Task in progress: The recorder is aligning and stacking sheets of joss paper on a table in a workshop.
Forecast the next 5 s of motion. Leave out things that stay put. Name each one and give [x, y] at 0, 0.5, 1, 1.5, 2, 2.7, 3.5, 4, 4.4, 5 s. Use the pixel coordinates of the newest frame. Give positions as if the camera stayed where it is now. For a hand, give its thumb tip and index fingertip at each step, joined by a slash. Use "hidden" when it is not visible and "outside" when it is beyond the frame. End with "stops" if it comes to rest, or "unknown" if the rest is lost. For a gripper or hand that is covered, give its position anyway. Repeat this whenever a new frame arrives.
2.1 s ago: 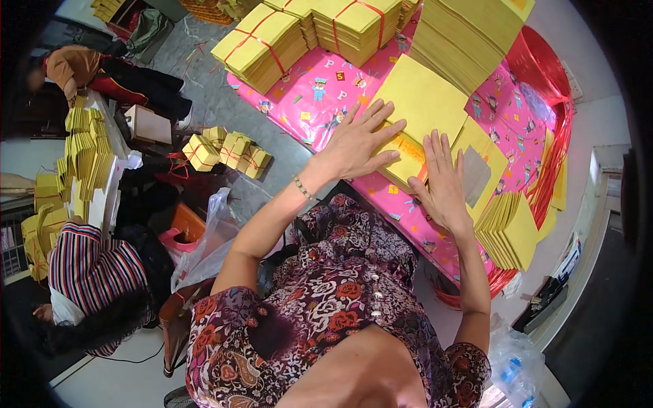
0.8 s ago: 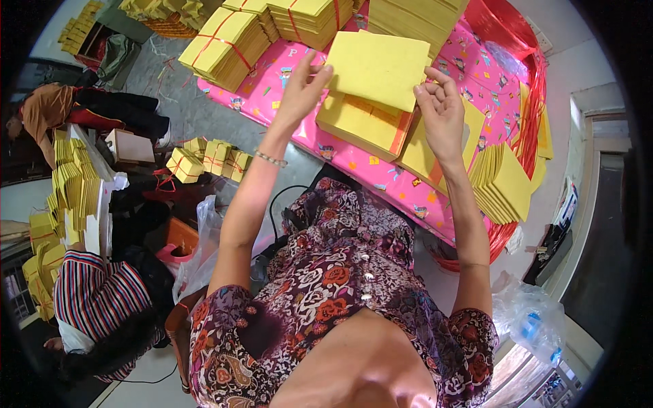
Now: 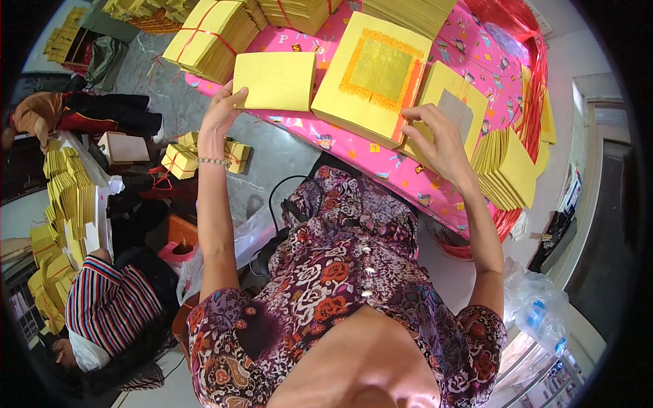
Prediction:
yellow joss paper sheets with gold foil: [373, 73] [373, 73] [375, 75] [375, 74] [375, 73] [375, 74] [380, 62] [383, 40] [378, 47] [380, 48]
left hand: [247, 87]/[250, 77] [258, 80]/[248, 66] [362, 132]/[366, 116] [360, 129]/[365, 121] [359, 129]/[367, 119] [362, 130]/[368, 119] [359, 110]/[365, 91] [396, 95]/[404, 58] [397, 96]/[397, 59] [398, 98]/[397, 60]
right hand: [405, 130]/[409, 114] [396, 144]/[403, 129] [399, 134]/[401, 133] [397, 138]/[402, 132] [399, 137]/[401, 132] [399, 130]/[404, 130] [397, 116]/[400, 109] [419, 42]/[424, 37] [407, 35]/[409, 28] [389, 31]/[388, 26]

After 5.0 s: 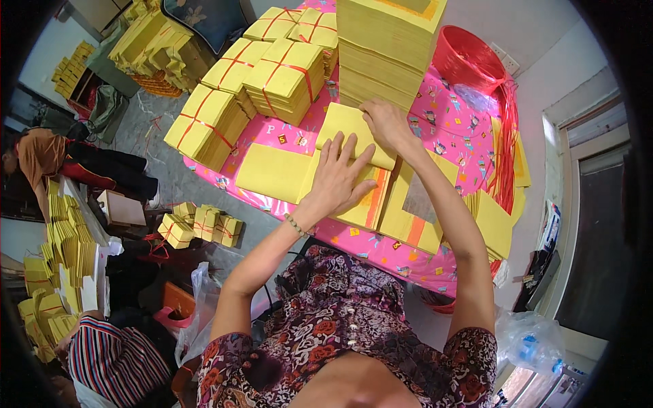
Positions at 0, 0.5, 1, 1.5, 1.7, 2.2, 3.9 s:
right hand: [365, 115]/[364, 109] [365, 118]/[363, 110] [382, 160]/[394, 155] [380, 160]/[391, 155] [380, 159]/[391, 155] [383, 169]/[389, 150] [369, 165]/[368, 147]

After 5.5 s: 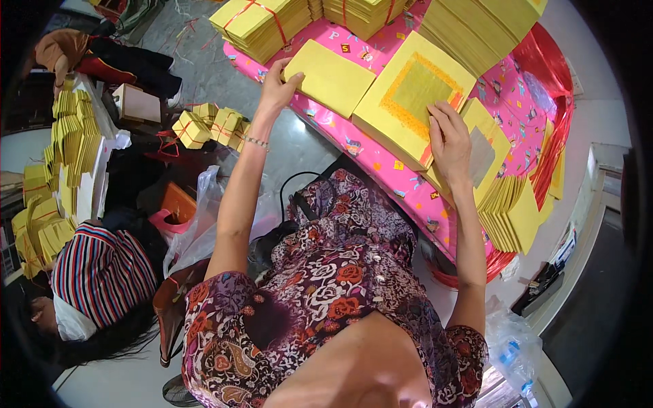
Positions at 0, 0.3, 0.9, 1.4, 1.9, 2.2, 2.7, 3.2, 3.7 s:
left hand: [303, 73]/[295, 61] [304, 76]/[289, 61] [387, 133]/[395, 117] [394, 149]/[404, 134] [394, 150]/[404, 134] [396, 149]/[404, 133] [400, 144]/[404, 135] [397, 128]/[406, 118] [396, 152]/[412, 134]
right hand: [433, 120]/[433, 108] [435, 121]/[434, 109] [423, 169]/[432, 153] [430, 159]/[430, 157] [429, 154]/[427, 154] [430, 153]/[428, 153] [432, 153]/[430, 152] [444, 158]/[447, 149] [431, 168]/[437, 157]

